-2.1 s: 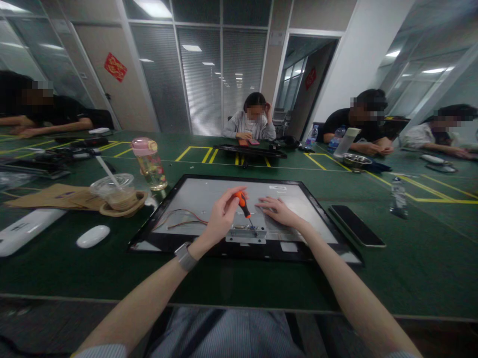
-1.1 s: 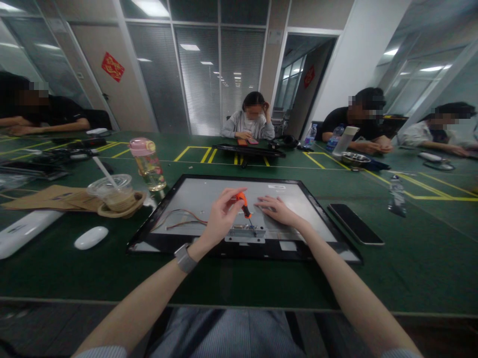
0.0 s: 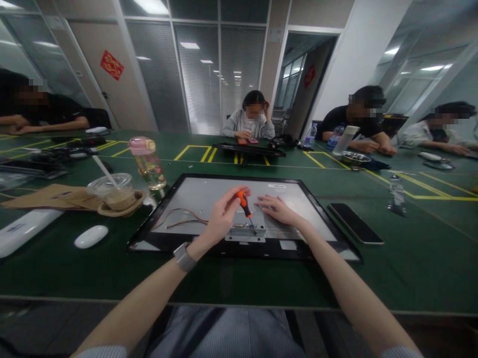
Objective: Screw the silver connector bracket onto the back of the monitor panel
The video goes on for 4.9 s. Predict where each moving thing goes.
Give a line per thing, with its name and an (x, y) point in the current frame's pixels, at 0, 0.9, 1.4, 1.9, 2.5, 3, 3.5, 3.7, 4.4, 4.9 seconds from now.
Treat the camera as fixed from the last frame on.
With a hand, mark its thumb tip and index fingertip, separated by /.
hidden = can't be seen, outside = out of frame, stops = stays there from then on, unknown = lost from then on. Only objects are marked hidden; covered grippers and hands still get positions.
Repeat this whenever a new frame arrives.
left hand: (241, 198)/(248, 189) (244, 200)/(250, 192) (241, 198)/(251, 191) (245, 199)/(247, 199) (242, 198)/(249, 193) (242, 196)/(247, 191) (245, 200)/(254, 191) (249, 204)/(252, 197) (247, 202)/(252, 196) (244, 198)/(251, 196)

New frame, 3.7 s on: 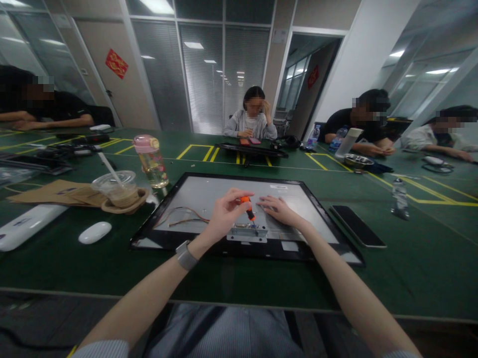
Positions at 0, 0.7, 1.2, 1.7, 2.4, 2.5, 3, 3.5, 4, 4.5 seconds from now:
left hand: (252, 204)/(255, 197) (250, 201)/(255, 195) (247, 198)/(254, 196) (248, 198)/(252, 195) (241, 193)/(249, 190) (239, 194)/(249, 190) (246, 198)/(252, 195) (246, 197)/(252, 196) (242, 194)/(251, 190) (250, 200)/(253, 193)

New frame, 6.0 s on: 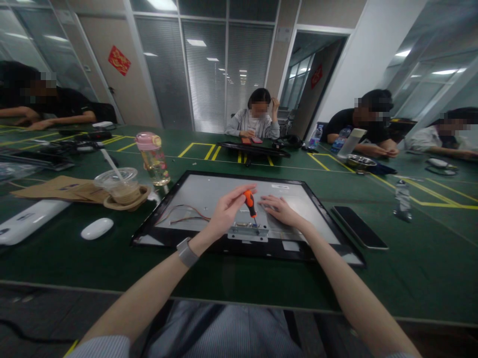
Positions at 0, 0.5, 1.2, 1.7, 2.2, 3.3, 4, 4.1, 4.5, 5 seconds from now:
left hand: (247, 196)/(255, 188) (252, 199)/(256, 196) (249, 198)/(257, 193) (257, 206)/(255, 200) (253, 203)/(256, 196) (255, 205)/(256, 191) (255, 207)/(258, 191) (258, 209)/(258, 196) (247, 199)/(253, 190) (248, 200)/(256, 192)

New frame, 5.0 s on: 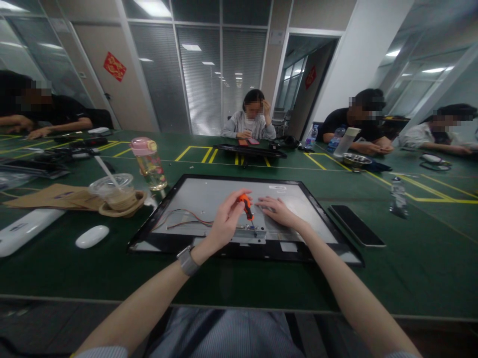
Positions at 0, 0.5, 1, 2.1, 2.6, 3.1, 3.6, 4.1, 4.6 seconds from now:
orange and black screwdriver: (248, 211) (247, 209) (247, 211) (249, 213) (248, 214) (247, 211) (247, 211) (245, 208) (230, 202)
left hand: (244, 202)/(251, 194) (242, 197)/(251, 189) (242, 200)/(251, 191) (249, 206)/(253, 198) (249, 206)/(251, 200) (247, 204)/(251, 196) (244, 203)/(252, 191) (241, 200)/(246, 186) (238, 196)/(231, 186)

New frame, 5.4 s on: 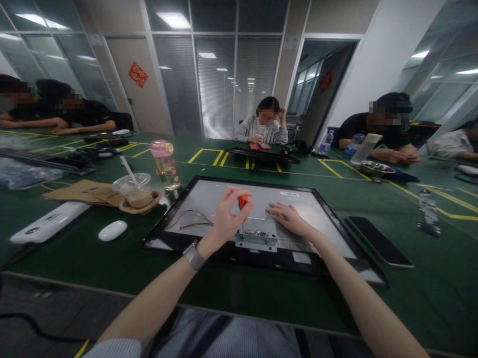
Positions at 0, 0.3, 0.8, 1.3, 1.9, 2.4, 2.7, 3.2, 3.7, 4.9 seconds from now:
left hand: (250, 201)/(251, 199) (241, 194)/(250, 193) (238, 190)/(245, 195) (243, 193)/(245, 194) (237, 191)/(246, 192) (245, 195)/(247, 195) (240, 191)/(245, 193) (243, 192)/(246, 192) (237, 191)/(245, 189) (251, 207)/(259, 197)

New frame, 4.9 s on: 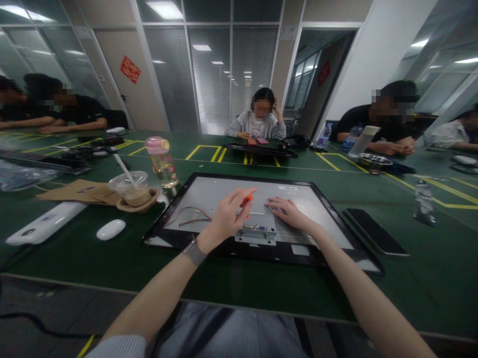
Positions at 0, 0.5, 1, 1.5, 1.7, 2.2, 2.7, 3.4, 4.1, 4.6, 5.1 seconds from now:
orange and black screwdriver: (244, 204) (253, 209) (254, 210) stops

